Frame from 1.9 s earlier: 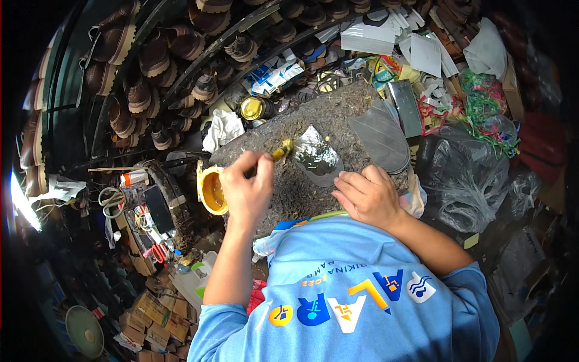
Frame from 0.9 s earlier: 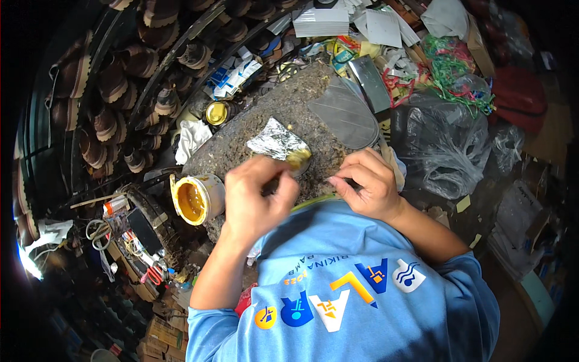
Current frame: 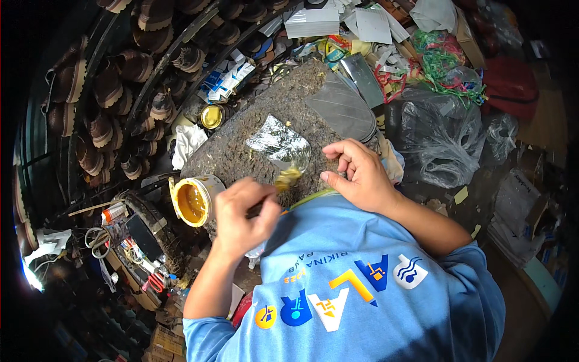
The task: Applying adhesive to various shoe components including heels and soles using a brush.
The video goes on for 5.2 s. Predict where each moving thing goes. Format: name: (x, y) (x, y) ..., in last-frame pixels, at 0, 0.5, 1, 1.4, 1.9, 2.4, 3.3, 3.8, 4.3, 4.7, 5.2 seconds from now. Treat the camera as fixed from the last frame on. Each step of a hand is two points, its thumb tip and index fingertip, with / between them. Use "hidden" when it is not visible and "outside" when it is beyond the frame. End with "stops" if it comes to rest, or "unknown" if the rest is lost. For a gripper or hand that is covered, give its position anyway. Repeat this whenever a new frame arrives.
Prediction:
yellow glue brush: (277, 186) (267, 178) (225, 153) (225, 147) (255, 134) (263, 139) (212, 166) (209, 193) (195, 198) (192, 213) (191, 209)
dark grey heel pad: (281, 144) (281, 144) (281, 144) (279, 139) (286, 143) (284, 144) (290, 123) (312, 135) hidden hidden hidden
left hand: (271, 192)/(275, 188) (252, 181)/(255, 179) (220, 156)/(220, 155) (219, 149)/(220, 147) (254, 136)/(254, 136) (262, 148)/(264, 145) (203, 191)/(203, 177) (204, 207)/(203, 200) (191, 213)/(188, 204) (190, 217)/(188, 208) (189, 217)/(188, 212)
right hand: (326, 175)/(326, 152) (318, 183)/(318, 134) (316, 185)/(315, 130) (320, 185)/(315, 137) (323, 182)/(313, 152) (310, 154)/(315, 151) (336, 114)/(285, 108) (396, 119)/(304, 110) unknown

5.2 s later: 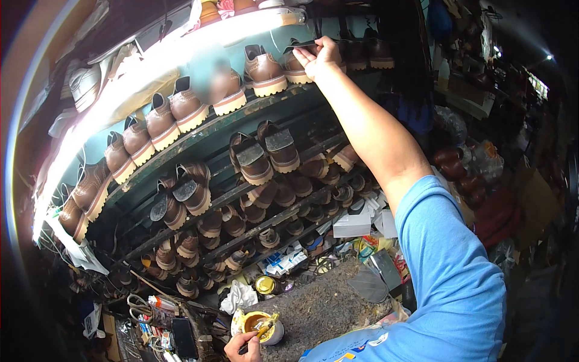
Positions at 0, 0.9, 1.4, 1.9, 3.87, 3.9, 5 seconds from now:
yellow glue brush: (260, 332) (251, 336) (247, 327) (214, 342) (328, 308) (328, 304) (311, 304)
dark grey heel pad: (368, 284) (368, 284) (375, 286) (373, 286) (331, 310) stops
left hand: (256, 336)/(256, 333) (249, 338)/(252, 337) (243, 322)/(244, 327) (195, 335)/(204, 340) (321, 301)/(317, 305) (322, 302)/(318, 305) (303, 305)/(302, 307)
right hand: (317, 38)/(314, 43) (336, 52)/(330, 56) (381, 286)/(388, 265) (383, 280)/(385, 274) (344, 332)/(344, 326) stops

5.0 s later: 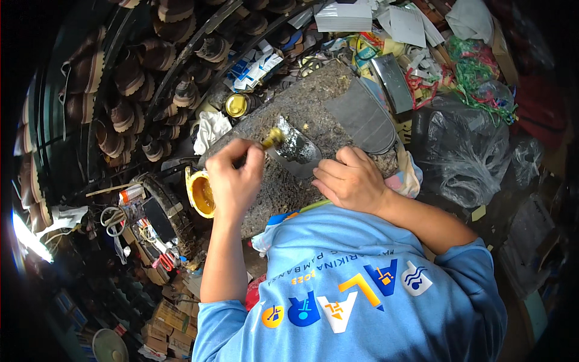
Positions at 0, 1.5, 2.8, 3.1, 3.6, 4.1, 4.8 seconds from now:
yellow glue brush: (264, 145) (280, 146) (296, 173) (284, 186) (288, 178) (232, 151) (283, 181)
left hand: (248, 150)/(251, 151) (277, 161)/(276, 157) (279, 190)/(282, 185) (268, 198)/(274, 193) (276, 188)/(280, 183) (226, 153)/(228, 150) (275, 192)/(276, 191)
right hand: (319, 185)/(321, 176) (334, 185)/(342, 179) (340, 183)/(346, 172) (338, 178)/(342, 164) (335, 176)/(333, 135) (323, 185)/(333, 122) (328, 169)/(327, 152)

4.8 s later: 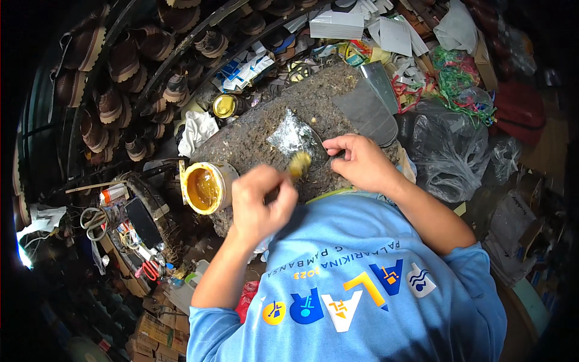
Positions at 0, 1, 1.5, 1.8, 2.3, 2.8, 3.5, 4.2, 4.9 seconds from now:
yellow glue brush: (290, 174) (216, 216) (222, 203) (213, 204) (217, 203) (178, 202) (177, 227) (165, 187) (314, 154)
dark grey heel pad: (299, 139) (248, 4) hidden hidden hidden hidden hidden hidden hidden
dark grey heel pad: (366, 112) (366, 112) (366, 112) (366, 112) (366, 112) (366, 112) (369, 115) (302, 138) (298, 136)
left hand: (283, 185)/(283, 184) (208, 232)/(209, 223) (218, 217)/(216, 211) (211, 216)/(208, 209) (214, 218)/(213, 210) (167, 205)/(172, 206) (154, 217)/(165, 223) (140, 223)/(144, 192) (320, 157)/(313, 158)
right hand: (331, 164)/(327, 148) outside unknown

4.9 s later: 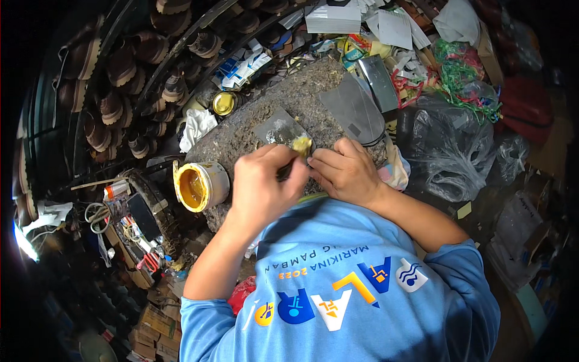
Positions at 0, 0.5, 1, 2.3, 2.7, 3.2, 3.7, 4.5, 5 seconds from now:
yellow glue brush: (294, 152) (274, 122) (271, 141) (267, 113) (288, 165) (294, 152) (264, 158) (252, 151) (266, 153)
dark grey heel pad: (282, 134) (292, 141) (289, 139) stops
left hand: (300, 155)/(293, 156) (267, 122)/(265, 123) (257, 141)/(257, 143) (259, 127)/(259, 125) (281, 169)/(281, 164) (279, 172)/(281, 167) (271, 167)/(274, 161) (247, 164)/(250, 159) (257, 157)/(259, 154)
right hand: (313, 175)/(314, 164) (312, 177)/(311, 164) (311, 175)/(313, 165) (313, 174)/(314, 165) (321, 173)/(327, 166) (332, 179)/(338, 172) (331, 175)/(337, 167) (324, 175)/(329, 144) (312, 183)/(326, 129)

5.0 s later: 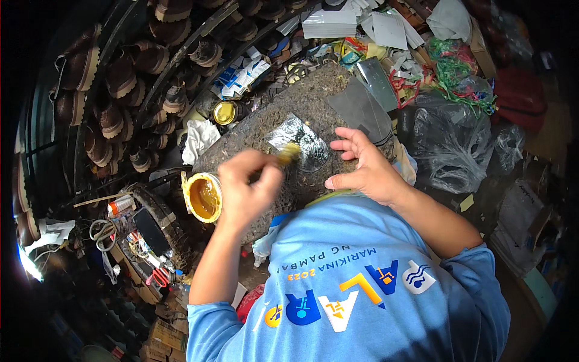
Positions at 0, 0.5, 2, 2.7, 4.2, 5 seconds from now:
yellow glue brush: (280, 159) (281, 147) (220, 201) (210, 214) (195, 227) (259, 159)
dark grey heel pad: (299, 142) (301, 136) outside hidden hidden hidden
dark grey heel pad: (361, 110) (361, 110) (361, 110) (361, 110) (365, 110) (297, 145)
left hand: (271, 164)/(273, 161) (271, 148)/(265, 150) (217, 217)/(217, 207) (209, 226)/(209, 218) (170, 223)/(178, 229) (252, 169)/(255, 161)
right hand: (326, 186)/(335, 133) (310, 182)/(319, 136) outside unknown

